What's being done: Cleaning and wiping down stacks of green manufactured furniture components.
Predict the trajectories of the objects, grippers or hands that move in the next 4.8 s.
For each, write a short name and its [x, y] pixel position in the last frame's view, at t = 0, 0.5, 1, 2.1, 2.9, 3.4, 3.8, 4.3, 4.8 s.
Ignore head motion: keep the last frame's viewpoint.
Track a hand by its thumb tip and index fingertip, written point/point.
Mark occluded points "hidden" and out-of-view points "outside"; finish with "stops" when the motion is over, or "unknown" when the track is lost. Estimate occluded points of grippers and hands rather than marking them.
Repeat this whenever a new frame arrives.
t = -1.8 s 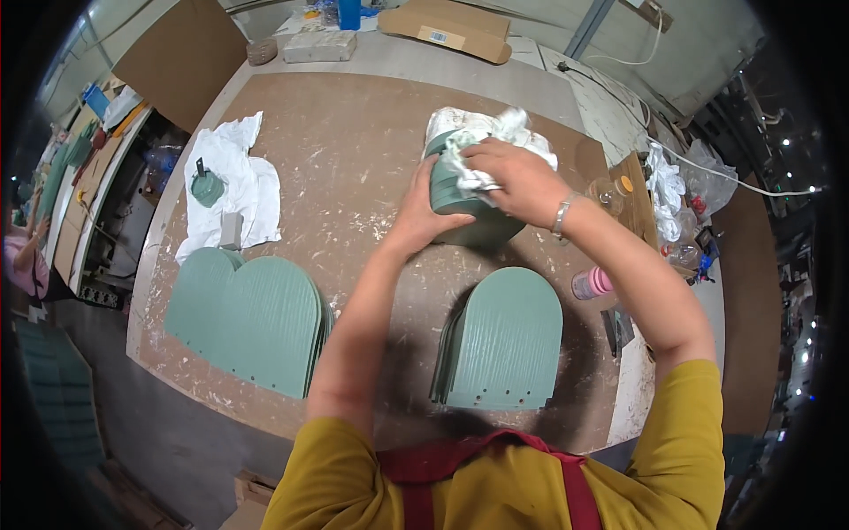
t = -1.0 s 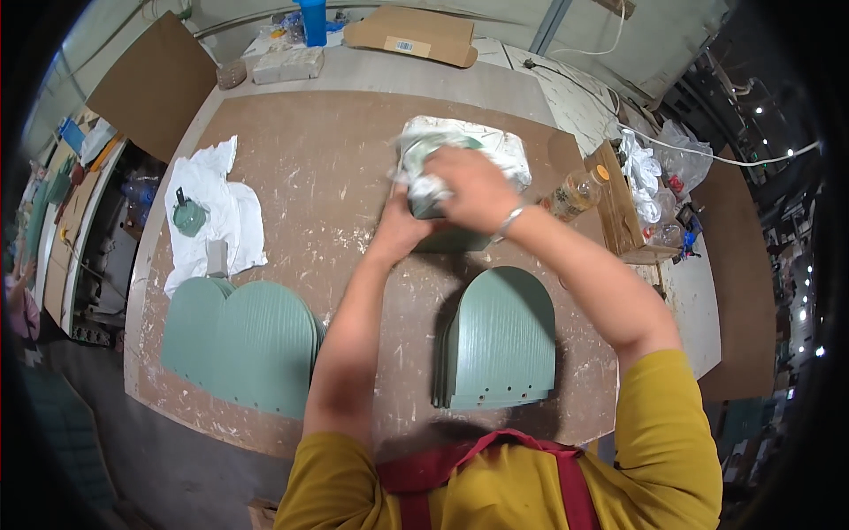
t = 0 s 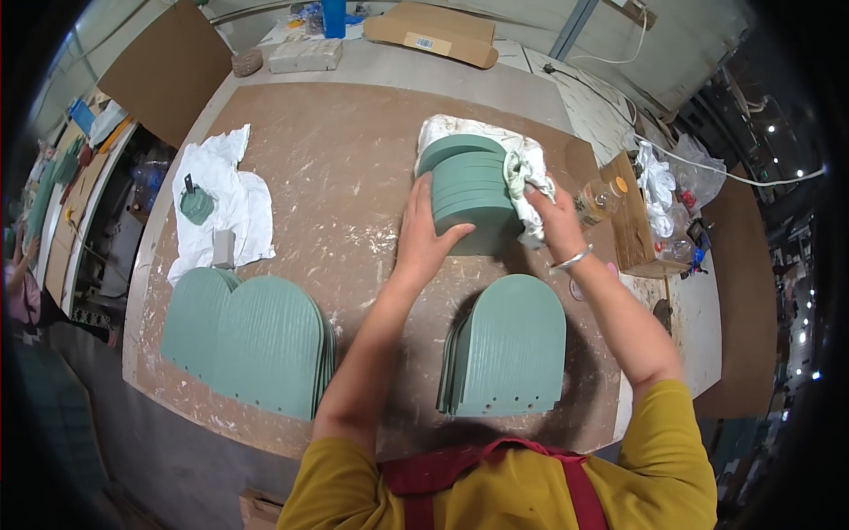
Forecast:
crumpled white wiping rag: [527, 183] [432, 170] [443, 113] [416, 144] [424, 171] [370, 172] [587, 271] [588, 366] [606, 368]
left hand: [465, 227]/[422, 175] [446, 218]/[425, 184] [439, 134]/[423, 125] [449, 162]/[436, 151] [435, 158]/[426, 152] [376, 132]/[376, 144] [573, 231]/[569, 208] [479, 314]/[443, 273] [487, 338]/[476, 330]
right hand: [523, 191]/[519, 174] [446, 200]/[419, 160] [489, 202]/[509, 138] [466, 212]/[491, 145] [480, 226]/[495, 170] [477, 211]/[495, 154] [628, 221]/[577, 192] [593, 358]/[601, 338] [546, 354]/[519, 347]

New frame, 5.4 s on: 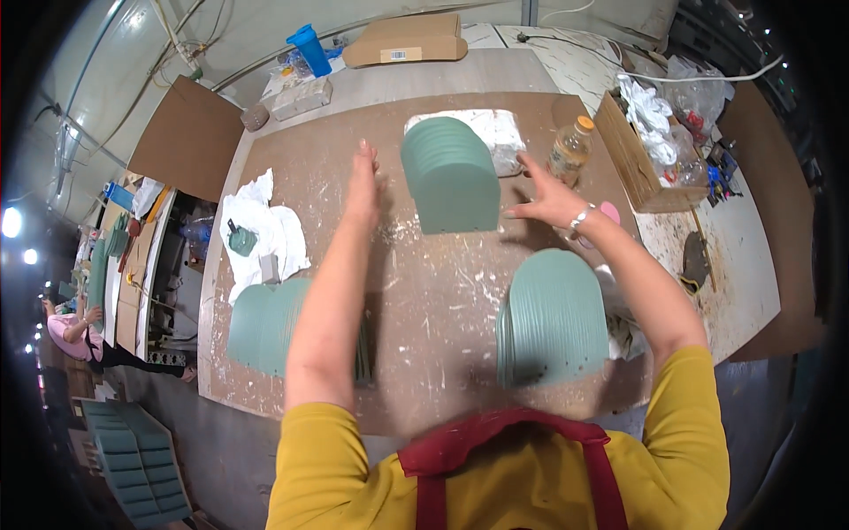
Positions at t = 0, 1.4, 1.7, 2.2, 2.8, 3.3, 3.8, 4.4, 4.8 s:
stack of green arched panels: [451, 175] [443, 231] [444, 228] [433, 215] stops
small bunch of green arched panels: hidden hidden hidden hidden [556, 321] [561, 314] [407, 354] [313, 343] [295, 340]
small bunch of green arched panels: hidden hidden hidden hidden [300, 327] [300, 327] [300, 327] [296, 320] [236, 323]
left hand: [376, 148]/[366, 151] [373, 207]/[395, 209] [406, 235]/[400, 239] [380, 241]/[367, 234] [527, 328]/[510, 301] [526, 316]/[502, 281] [327, 317]/[318, 283] [293, 326]/[284, 321] [220, 310]/[224, 309]
right hand: [510, 217]/[522, 155] [446, 205]/[456, 221] [465, 206]/[468, 233] [523, 205]/[513, 185] [588, 311]/[588, 292] [589, 308]/[589, 289] [484, 331]/[482, 303] [382, 324]/[391, 297] [368, 325]/[378, 297]

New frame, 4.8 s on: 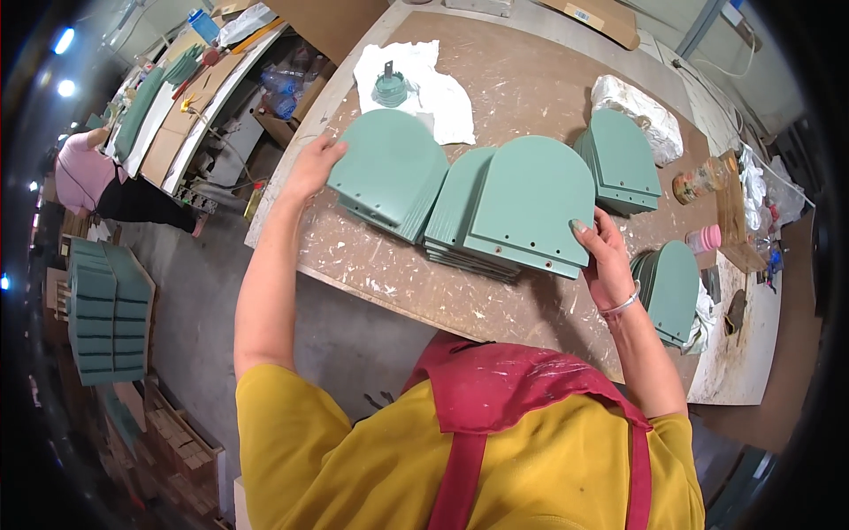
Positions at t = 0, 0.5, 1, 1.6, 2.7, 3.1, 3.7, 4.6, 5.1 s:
stack of green arched panels: [667, 294] [667, 294] [667, 294] [667, 294] [660, 296] [648, 292] [638, 281] stops
small bunch of green arched panels: [533, 203] [422, 165] [392, 162] [387, 161] [378, 164] stops
small bunch of green arched panels: [387, 164] [389, 219] [389, 219] [389, 219] hidden hidden hidden hidden hidden
left hand: [345, 147]/[343, 150] [364, 154]/[359, 154] [357, 153]/[350, 145] [344, 142]/[344, 138] [561, 238]/[548, 202] [630, 299]/[608, 279] [606, 307]/[600, 265] [593, 312]/[588, 271] [591, 310]/[581, 275]
right hand: [577, 223]/[576, 204] [453, 176]/[473, 149] [508, 194]/[504, 172] [559, 251]/[556, 233] [673, 326]/[674, 309] [659, 324]/[655, 303] [644, 324]/[661, 299] [635, 326]/[643, 307] [633, 329]/[643, 310]

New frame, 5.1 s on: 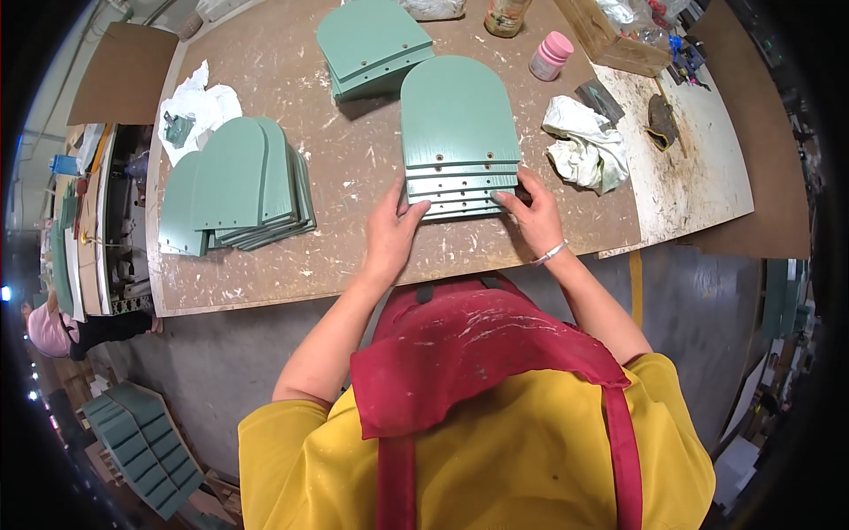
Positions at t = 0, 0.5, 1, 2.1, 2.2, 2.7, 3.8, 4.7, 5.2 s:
stack of green arched panels: [460, 139] [470, 143] [468, 139] [484, 141] [493, 144] [495, 147] [483, 139] stops
left hand: [427, 205]/[403, 175] [440, 222]/[414, 180] [438, 220]/[415, 174] [434, 167]/[439, 161] [422, 164]/[433, 157] [450, 137]/[437, 120] [467, 208]/[443, 154] [455, 113]/[420, 88] [450, 112]/[426, 94]
right hand: [499, 197]/[506, 170] [504, 209]/[509, 184] [499, 212]/[509, 187] [512, 217]/[522, 179] [523, 221]/[533, 186] [547, 172]/[548, 145] [529, 176]/[528, 144] [527, 136]/[529, 114] [580, 155]/[580, 133]

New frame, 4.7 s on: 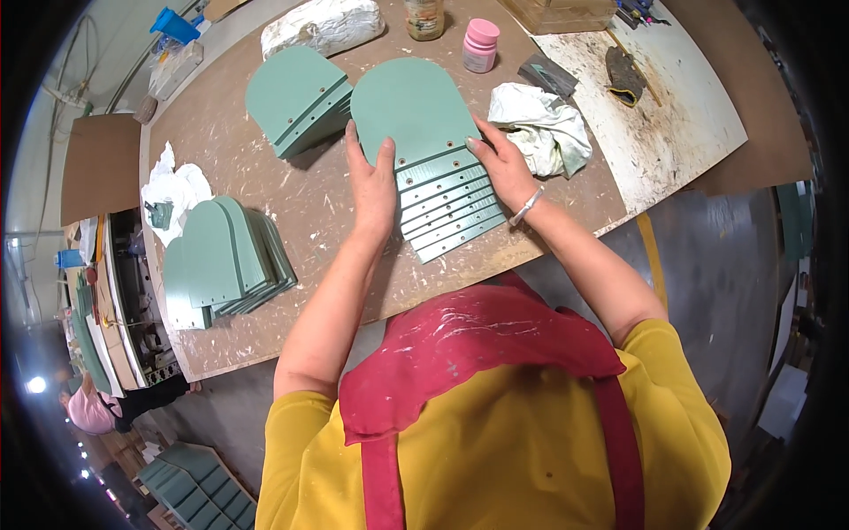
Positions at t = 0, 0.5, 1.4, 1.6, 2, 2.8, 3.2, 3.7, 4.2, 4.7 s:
crumpled white wiping rag: [541, 129] [540, 113] [533, 111] stops
stack of green arched panels: [424, 154] [424, 155] [420, 151] [417, 156] [302, 249] stops
gray sponge block with green tip: hidden hidden hidden hidden [153, 251] [183, 210] [155, 183] [151, 190] [141, 210] [140, 218]
left hand: [388, 143]/[353, 126] [381, 145]/[359, 130] [373, 148]/[358, 142] [371, 184]/[347, 163] [161, 286]/[160, 272] [201, 292]/[194, 280] [130, 241]/[132, 239] [160, 197]/[160, 197] [145, 191]/[148, 191] [150, 189]/[151, 190]
right hand: [469, 142]/[469, 116] [538, 139]/[533, 115] [496, 182]/[493, 149] [519, 138]/[510, 112] [243, 187]/[242, 173] [202, 204]/[202, 180] [177, 150]/[182, 157] [171, 172]/[177, 173] [163, 189]/[152, 193] [167, 190]/[155, 195]

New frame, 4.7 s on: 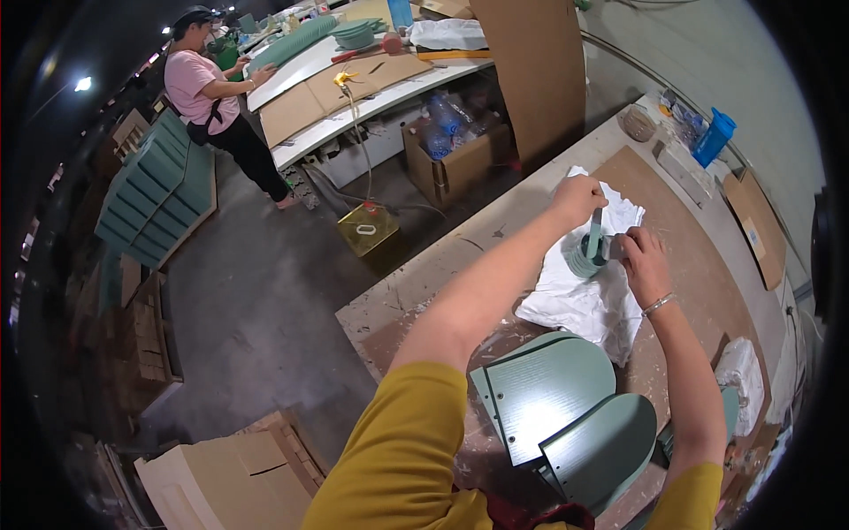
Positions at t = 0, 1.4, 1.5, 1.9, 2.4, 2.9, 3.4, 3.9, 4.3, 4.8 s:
gray sponge block with green tip: [612, 246] [626, 271] [617, 264] [615, 255] [616, 266] [612, 264] [658, 304] hidden outside outside
thin dark putty spatula: [596, 228] [596, 241] [582, 233] [597, 240] [596, 240] [591, 239] [594, 244] [644, 314] [686, 395] [686, 395]
left hand: [604, 206]/[599, 203] [591, 233]/[586, 228] [584, 225]/[580, 222] [603, 233]/[599, 228] [598, 232]/[596, 226] [596, 232]/[594, 227] [598, 241]/[603, 228] [718, 455]/[732, 444] [674, 525]/[694, 516] [669, 519]/[686, 511]
right hand: [624, 262]/[618, 244] [632, 261]/[621, 261] [623, 255]/[612, 256] [613, 250]/[609, 253] [621, 255]/[610, 262] [620, 256]/[610, 259] [668, 302]/[647, 295] outside outside outside

